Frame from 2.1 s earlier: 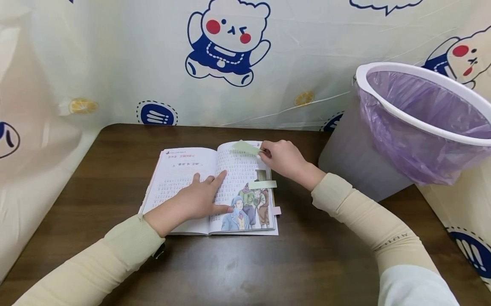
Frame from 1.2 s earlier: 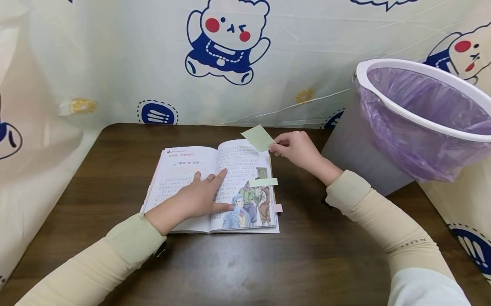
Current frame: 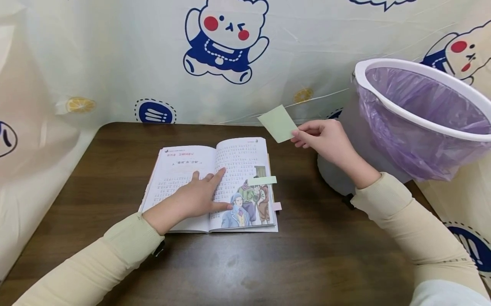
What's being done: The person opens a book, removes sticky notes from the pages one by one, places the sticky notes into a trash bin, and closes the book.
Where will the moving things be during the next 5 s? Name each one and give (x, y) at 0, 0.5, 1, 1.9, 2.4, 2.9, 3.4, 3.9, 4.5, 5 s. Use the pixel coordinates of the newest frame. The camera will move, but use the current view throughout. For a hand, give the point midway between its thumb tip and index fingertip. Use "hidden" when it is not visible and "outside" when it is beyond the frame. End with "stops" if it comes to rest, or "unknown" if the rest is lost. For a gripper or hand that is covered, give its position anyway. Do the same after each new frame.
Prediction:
square green sticky note: (278, 123) (299, 118) (311, 116) (389, 84) (420, 83) (446, 83) hidden hidden hidden hidden
right hand: (285, 136) (308, 131) (325, 128) (406, 99) unknown

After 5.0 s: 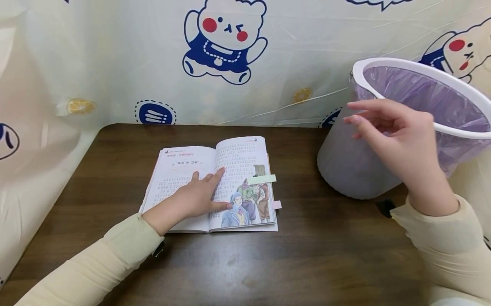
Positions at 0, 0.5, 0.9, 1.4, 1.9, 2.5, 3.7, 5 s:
narrow green sticky note strip: (262, 179) (262, 179) (262, 179) (262, 179) (260, 179) (261, 180) (277, 169) (308, 149)
right hand: (346, 114) (280, 132) (262, 159) (267, 175) (264, 176) (268, 178) (284, 170) (318, 150)

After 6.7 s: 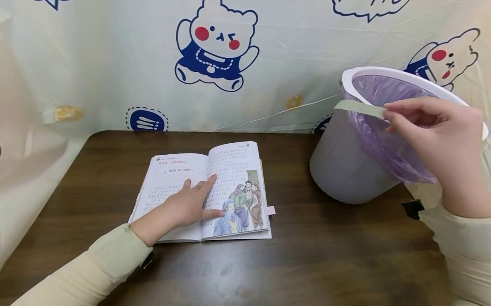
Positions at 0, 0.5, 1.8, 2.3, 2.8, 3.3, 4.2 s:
narrow green sticky note strip: (361, 108) (389, 95) hidden hidden hidden hidden hidden
right hand: (383, 110) (403, 99) (425, 109) (428, 105) (423, 100) (374, 121) (270, 192)

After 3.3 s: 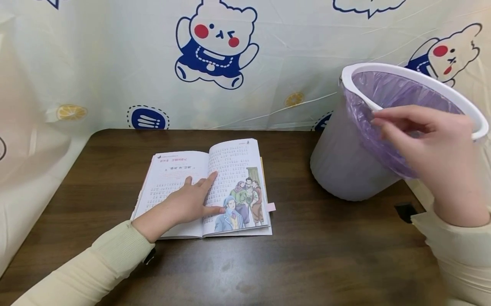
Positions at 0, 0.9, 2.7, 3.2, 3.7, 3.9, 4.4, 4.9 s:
narrow pink sticky note strip: (271, 207) (271, 207) (248, 203) (250, 205) (252, 206) (254, 207) stops
right hand: (373, 118) (270, 190) (251, 203) (253, 206) (255, 206) (257, 208) (260, 207) (262, 207)

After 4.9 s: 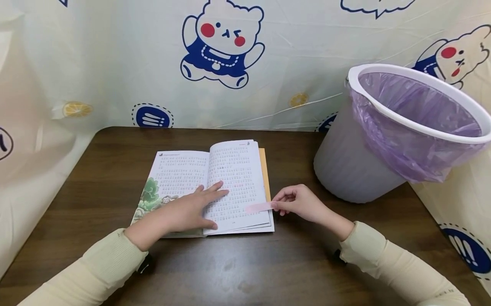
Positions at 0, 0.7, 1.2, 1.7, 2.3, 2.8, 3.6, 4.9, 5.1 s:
narrow pink sticky note strip: (259, 207) (260, 207) (270, 195) (276, 179) (293, 144) (328, 116) (413, 90) hidden hidden
right hand: (265, 207) (267, 207) (276, 196) (283, 179) (304, 144) (345, 116) (430, 89) (448, 88) (423, 97)

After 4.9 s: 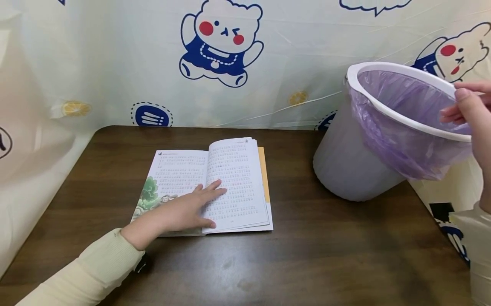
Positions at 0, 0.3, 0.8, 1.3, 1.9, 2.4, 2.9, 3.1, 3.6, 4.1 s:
paperback book with orange and white cover: (206, 188) (206, 188) (206, 185) (205, 185) (204, 187) (193, 185) (170, 187) (172, 191) (202, 188) (229, 186)
right hand: (447, 86) (421, 95) (336, 150) (287, 182) (258, 193) (224, 178) (195, 198) (195, 201) (219, 193) (247, 178)

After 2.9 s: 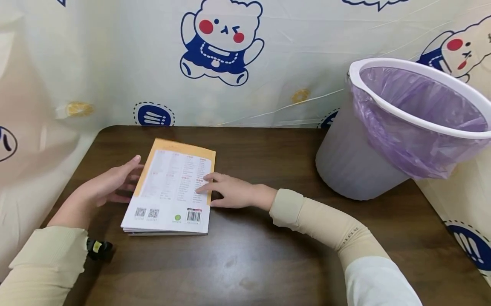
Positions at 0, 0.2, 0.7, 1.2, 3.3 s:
paperback book with orange and white cover: (172, 186) (174, 190) (204, 188) (230, 185) (310, 167)
left hand: (134, 163) (143, 174) (175, 181) (202, 175) (196, 174)
right hand: (197, 197) (197, 200) (221, 193) (248, 177) (295, 153)

